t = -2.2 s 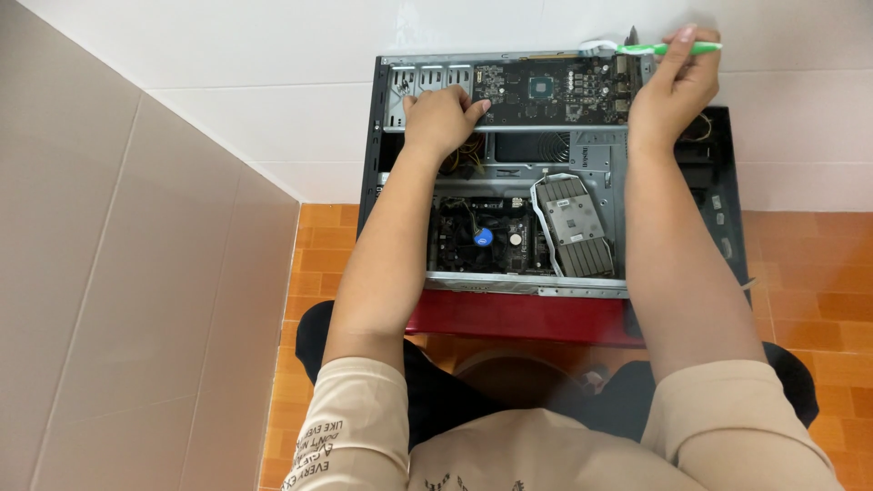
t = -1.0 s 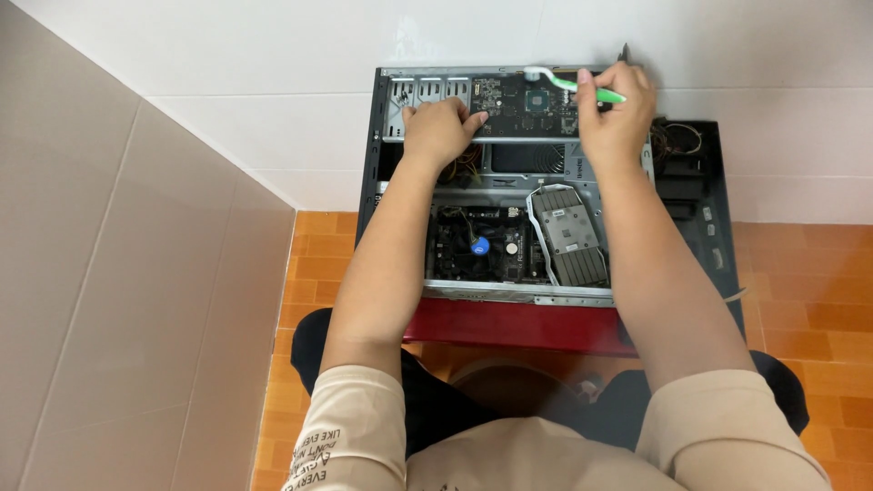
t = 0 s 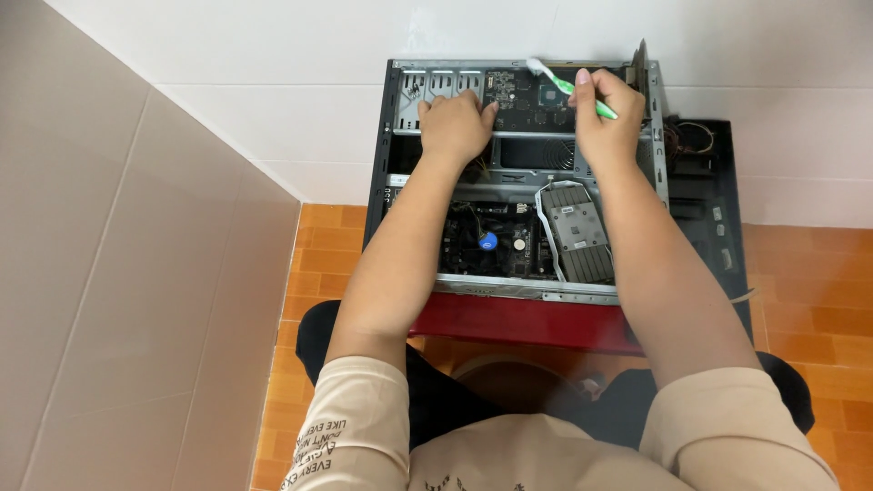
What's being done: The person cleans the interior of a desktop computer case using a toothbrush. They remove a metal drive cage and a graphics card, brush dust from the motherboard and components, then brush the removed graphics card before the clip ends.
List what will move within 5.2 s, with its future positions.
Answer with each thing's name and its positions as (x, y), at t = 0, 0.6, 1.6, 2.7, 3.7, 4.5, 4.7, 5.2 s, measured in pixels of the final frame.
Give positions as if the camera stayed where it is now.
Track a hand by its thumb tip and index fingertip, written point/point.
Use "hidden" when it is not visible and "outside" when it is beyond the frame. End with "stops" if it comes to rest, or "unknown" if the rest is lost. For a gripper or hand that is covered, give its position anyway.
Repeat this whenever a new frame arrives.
right hand: (582, 72)/(572, 103) (587, 66)/(572, 97) (588, 67)/(577, 87) (590, 66)/(569, 95) (606, 64)/(577, 108) (603, 64)/(577, 109) (619, 59)/(585, 102) (612, 59)/(582, 105)

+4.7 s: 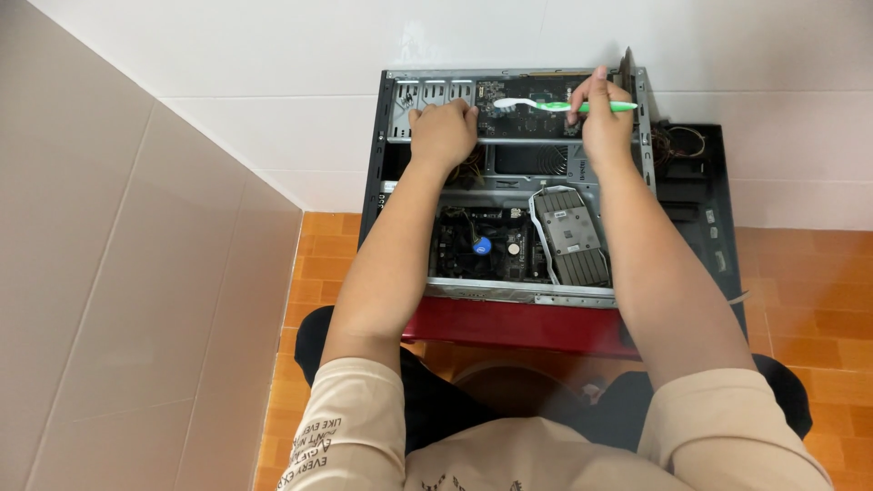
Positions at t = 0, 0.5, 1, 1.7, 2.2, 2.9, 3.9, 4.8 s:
green and white toothbrush: (565, 106) (562, 108) (553, 113) (569, 102) (551, 106) (544, 101) (587, 74) (748, 182)
right hand: (603, 67)/(573, 109) (596, 68)/(570, 112) (577, 77)/(558, 120) (607, 69)/(575, 103) (578, 77)/(554, 111) (560, 84)/(546, 109) (626, 68)/(592, 74) (783, 205)/(761, 196)

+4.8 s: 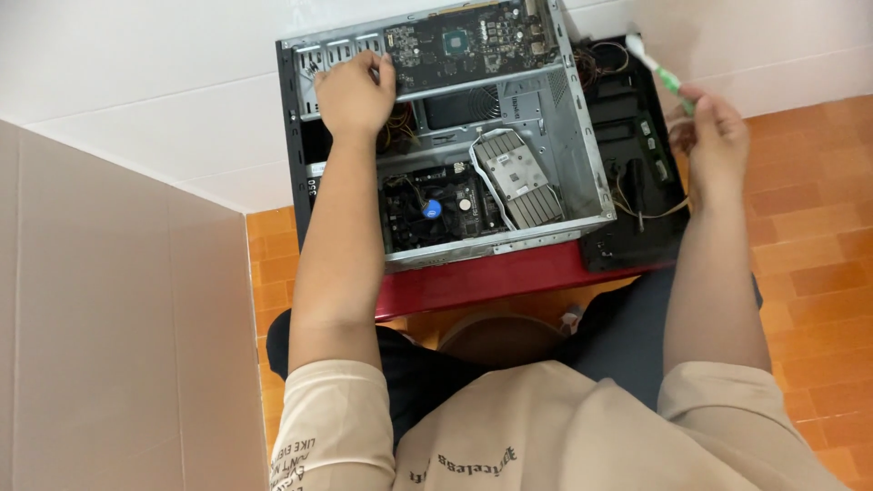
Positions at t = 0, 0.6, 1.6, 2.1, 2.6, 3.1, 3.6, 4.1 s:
green and white toothbrush: (666, 78) (635, 115) (619, 122) (619, 122) (619, 122) (619, 122) (625, 122) (644, 82)
green RAM stick: (655, 151) hidden (649, 134) (649, 141) (632, 66) (485, 95) (439, 46) (411, 16)
left hand: (383, 56)/(386, 75) (386, 55)/(387, 73) (388, 52)/(389, 75) (388, 52)/(389, 72) (394, 27)/(392, 13) (475, 75)/(469, 83) (417, 26)/(420, 39) (400, 22)/(401, 27)
right hand: (703, 96)/(681, 91) (633, 150)/(634, 122) (647, 146)/(664, 131) (652, 138)/(658, 137) (634, 64)/(642, 58) (492, 93)/(486, 79) (627, 99)/(628, 94) (646, 93)/(648, 87)

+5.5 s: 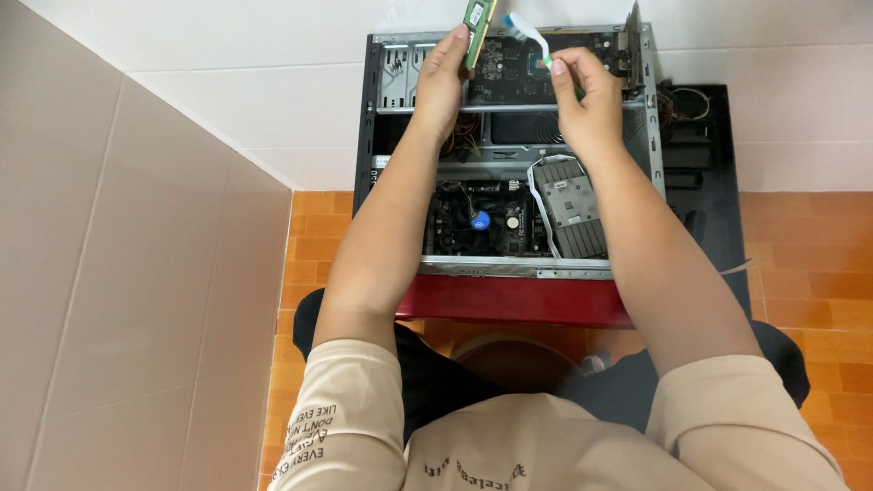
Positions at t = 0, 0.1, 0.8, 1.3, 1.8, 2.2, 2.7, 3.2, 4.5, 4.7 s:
green and white toothbrush: (548, 63) (549, 63) (550, 62) (561, 54) (551, 64) (590, 33) (589, 32) (574, 42) (550, 55) (530, 79)
green RAM stick: (479, 23) (483, 22) (493, 34) (496, 32) (503, 32) (514, 27) (519, 26) (517, 27) (519, 23) (525, 29)
left hand: (463, 34)/(479, 20) (467, 33)/(480, 20) (480, 44)/(489, 33) (473, 39)/(491, 40) (479, 42)/(498, 41) (485, 43)/(503, 46) (488, 43)/(502, 53) (503, 51)/(506, 50) (499, 44)/(495, 76) (500, 51)/(504, 64)
right hand: (553, 64)/(542, 67) (555, 65)/(546, 66) (556, 68)/(552, 69) (566, 60)/(562, 61) (555, 69)/(554, 68) (592, 39)/(591, 46) (592, 38)/(590, 45) (577, 48)/(576, 55) (554, 60)/(554, 64) (530, 83)/(529, 82)

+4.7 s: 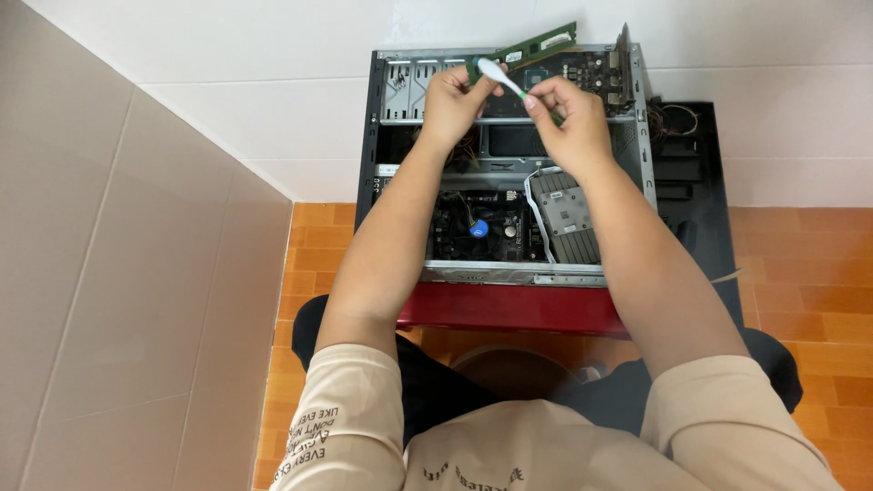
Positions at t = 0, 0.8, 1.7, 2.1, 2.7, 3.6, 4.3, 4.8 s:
green and white toothbrush: (528, 100) (553, 75) (539, 84) (571, 63) (570, 64) (537, 102) (506, 141) (523, 113)
green RAM stick: (522, 53) (525, 42) (513, 33) (502, 29) (498, 30) (462, 41) (452, 71) (444, 72)
left hand: (499, 74)/(503, 86) (496, 68)/(514, 80) (471, 51)/(500, 75) (461, 49)/(489, 71) (454, 47)/(479, 73) (423, 39)/(443, 55) (430, 39)/(446, 66) (424, 41)/(433, 32)
right hand: (527, 103)/(527, 103) (557, 79)/(556, 88) (543, 91)/(541, 96) (574, 71)/(571, 78) (574, 69)/(566, 82) (537, 99)/(533, 112) (505, 142)/(505, 145) (525, 113)/(524, 120)

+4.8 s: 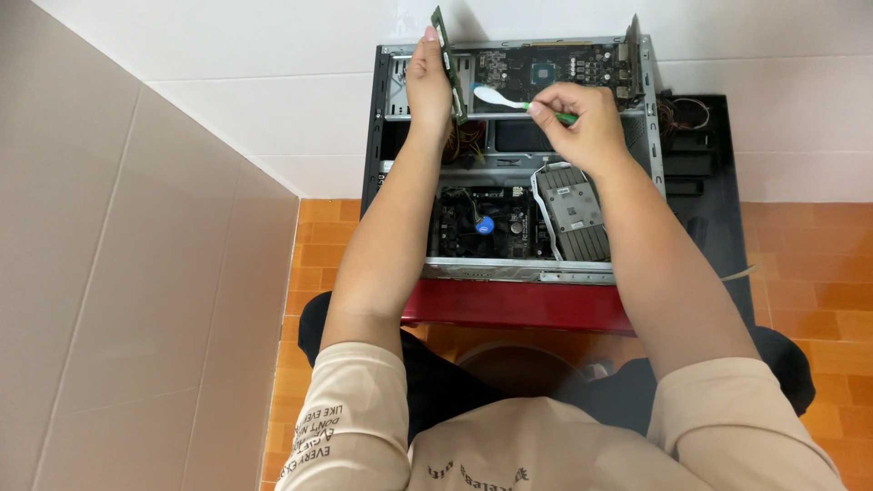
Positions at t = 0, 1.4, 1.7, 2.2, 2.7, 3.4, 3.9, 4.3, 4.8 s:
green and white toothbrush: (529, 106) (563, 72) (513, 136) (535, 95) (540, 91) (542, 82) (523, 116) (513, 132) (525, 109)
green RAM stick: (449, 65) (485, 93) (476, 81) (481, 92) (486, 86) (483, 89) (477, 79) (472, 75) (482, 78)
left hand: (428, 34)/(438, 25) (485, 47)/(494, 77) (470, 40)/(466, 76) (482, 46)/(477, 82) (483, 44)/(495, 64) (485, 51)/(497, 61) (464, 38)/(475, 61) (457, 30)/(474, 49) (450, 32)/(511, 26)
right hand: (531, 107)/(530, 113) (564, 73)/(559, 79) (512, 137)/(510, 136) (537, 98)/(536, 103) (543, 94)/(540, 99) (547, 88)/(545, 92) (524, 117)/(524, 119) (515, 133)/(517, 136) (525, 111)/(527, 114)

